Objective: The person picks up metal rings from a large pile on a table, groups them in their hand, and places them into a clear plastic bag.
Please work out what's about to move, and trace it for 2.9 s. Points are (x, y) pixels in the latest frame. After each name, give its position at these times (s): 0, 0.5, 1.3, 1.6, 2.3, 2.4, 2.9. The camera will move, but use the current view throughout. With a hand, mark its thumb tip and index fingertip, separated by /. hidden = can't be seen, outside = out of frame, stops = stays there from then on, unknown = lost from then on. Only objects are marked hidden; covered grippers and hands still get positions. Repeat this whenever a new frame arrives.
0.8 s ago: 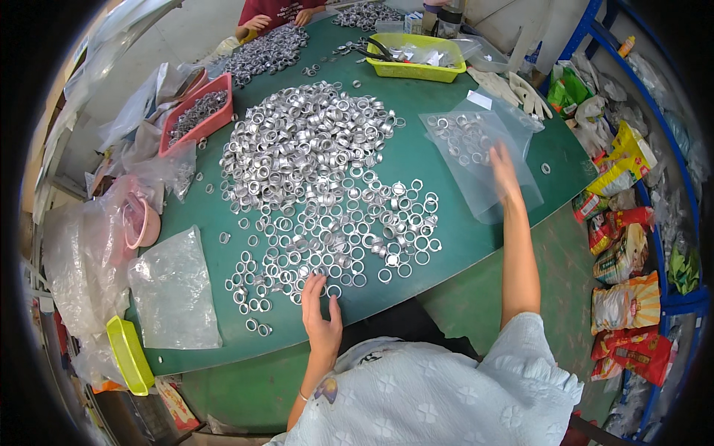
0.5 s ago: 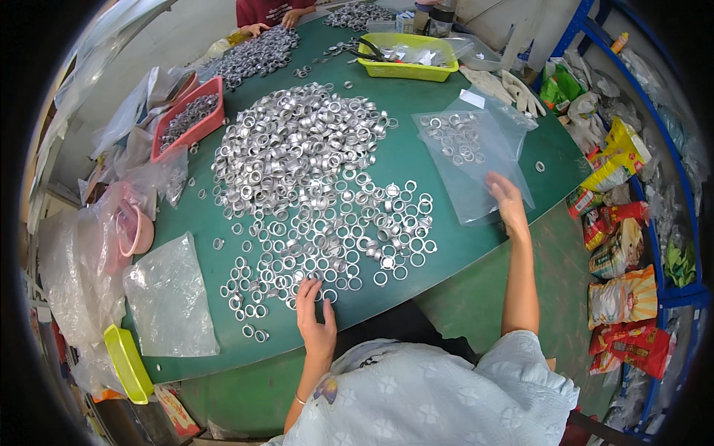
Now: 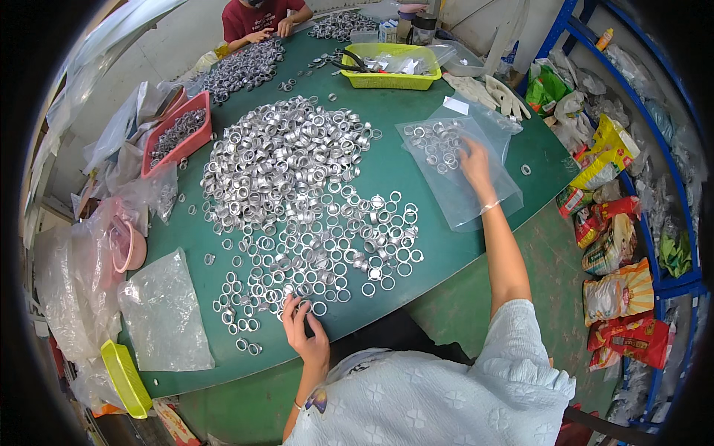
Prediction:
small silver metal ring: hidden (456, 188) (448, 217) (466, 190) (469, 194) (475, 212) (479, 228)
right hand: (459, 152)/(462, 139) (478, 178)/(477, 173) (447, 223)/(455, 207) (461, 195)/(468, 182) (469, 196)/(468, 196) (478, 214)/(476, 214) (482, 233)/(485, 230)

